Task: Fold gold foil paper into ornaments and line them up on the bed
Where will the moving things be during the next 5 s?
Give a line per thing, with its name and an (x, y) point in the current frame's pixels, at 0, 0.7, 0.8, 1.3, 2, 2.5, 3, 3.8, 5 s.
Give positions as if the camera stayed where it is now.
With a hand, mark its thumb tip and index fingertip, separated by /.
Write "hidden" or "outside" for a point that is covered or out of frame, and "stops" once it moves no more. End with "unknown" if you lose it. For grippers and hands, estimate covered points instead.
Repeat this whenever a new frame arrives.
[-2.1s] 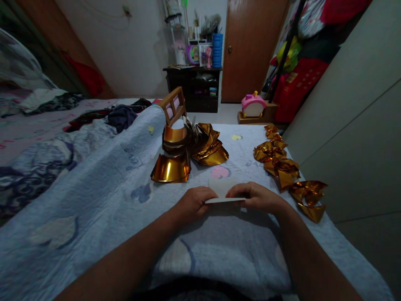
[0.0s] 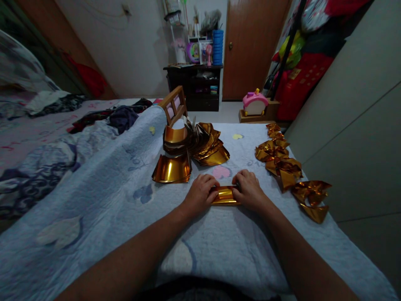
left hand: (216, 192)/(219, 189) (215, 191)/(219, 180) (216, 190)/(218, 182) (218, 190)/(218, 188) (216, 190)/(215, 191) (216, 188)/(214, 188) (215, 188)/(213, 189) (211, 187)/(212, 190) (210, 191)/(216, 197)
right hand: (234, 188)/(233, 185) (231, 189)/(229, 175) (230, 190)/(229, 177) (231, 188)/(233, 188) (231, 186)/(235, 189) (231, 185)/(235, 189) (233, 185)/(235, 189) (233, 187)/(232, 188) (230, 188)/(227, 190)

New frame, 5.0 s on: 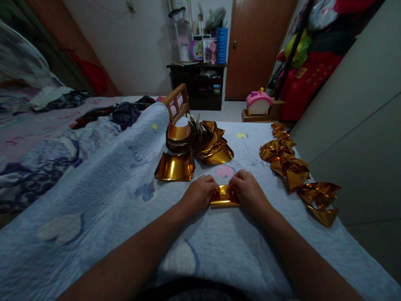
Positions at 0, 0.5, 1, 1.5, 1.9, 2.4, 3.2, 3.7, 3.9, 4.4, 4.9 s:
left hand: (214, 191)/(219, 196) (223, 198)/(220, 195) (222, 208)/(220, 196) (222, 208)/(222, 193) (220, 209)/(224, 193) (219, 209)/(224, 192) (219, 210)/(224, 193) (221, 214)/(225, 192) (223, 217)/(225, 192) (221, 199)/(221, 198) (218, 193)/(219, 197)
right hand: (234, 187)/(231, 190) (230, 191)/(229, 193) (227, 194)/(228, 192) (226, 196)/(226, 193) (227, 195)/(227, 194) (220, 201)/(227, 194) (243, 203)/(238, 184) (231, 210)/(231, 202) (230, 207)/(229, 201) (229, 197)/(226, 200) (231, 191)/(230, 196)

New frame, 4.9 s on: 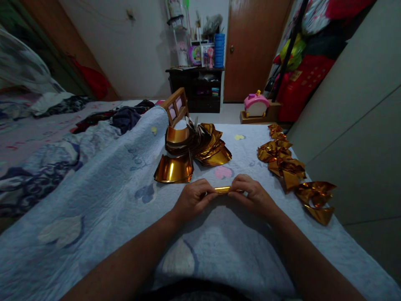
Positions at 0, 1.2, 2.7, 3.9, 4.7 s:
left hand: (216, 194)/(218, 198) (216, 188)/(213, 185) (214, 191)/(216, 180) (216, 194)/(223, 191) (218, 198)/(222, 200)
right hand: (229, 192)/(228, 196) (235, 183)/(237, 186) (230, 189)/(229, 184) (232, 187)/(229, 183) (228, 200)/(228, 188)

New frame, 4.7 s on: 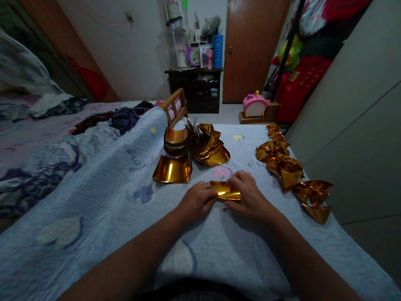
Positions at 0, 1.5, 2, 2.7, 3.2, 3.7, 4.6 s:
right hand: (226, 200)/(226, 188) (230, 194)/(230, 200) (231, 194)/(229, 197) (230, 195)/(229, 198) (230, 195)/(230, 198) (234, 193)/(234, 196) (226, 192)/(225, 194)

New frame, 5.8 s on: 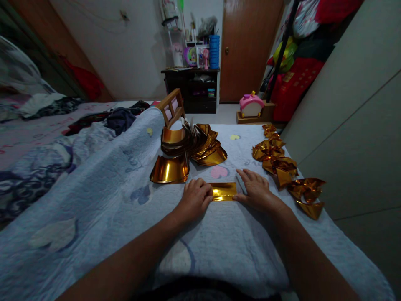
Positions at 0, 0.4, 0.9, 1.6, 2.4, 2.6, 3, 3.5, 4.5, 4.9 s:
gold foil sheet with white backing: (221, 191) (222, 192) (220, 191) (221, 192) (221, 192) (221, 191) (223, 193) (222, 193) (216, 185) (218, 188)
left hand: (211, 197)/(211, 196) (213, 197)/(215, 197) (213, 197)/(215, 199) (213, 196)/(215, 200) (216, 202)/(217, 198) (217, 199)/(217, 198) (217, 201)/(217, 199) (214, 199)/(213, 196) (213, 189)/(211, 191) (214, 189)/(212, 187)
right hand: (235, 195)/(236, 171) (235, 193)/(232, 169) (217, 194)/(219, 173) (230, 194)/(227, 174) (230, 196)/(227, 196) (229, 195)/(225, 189) (232, 189)/(228, 186) (231, 188)/(229, 189) (230, 188)/(227, 180) (225, 188)/(221, 185)

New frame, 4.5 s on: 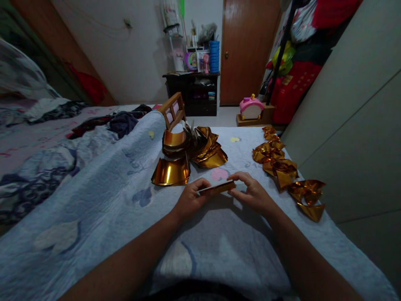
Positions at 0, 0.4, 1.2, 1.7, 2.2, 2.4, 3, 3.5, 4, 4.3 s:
gold foil sheet with white backing: (217, 187) (219, 190) (221, 192) (223, 183) (209, 181) (213, 188) (220, 188) (220, 193) stops
left hand: (214, 191)/(211, 193) (215, 191)/(213, 189) (218, 191)/(218, 184) (218, 193)/(218, 190) (214, 183)/(215, 181) (215, 184)/(214, 182) (211, 183)/(204, 172) (210, 190)/(214, 192) (212, 194)/(218, 196) (216, 197)/(223, 197)
right hand: (230, 190)/(227, 182) (225, 190)/(222, 187) (228, 186)/(228, 188) (231, 181)/(230, 183) (217, 198)/(214, 190) (230, 181)/(229, 175) (233, 181)/(235, 181) (234, 188)/(230, 189) (236, 200)/(230, 194) (241, 205)/(228, 197)

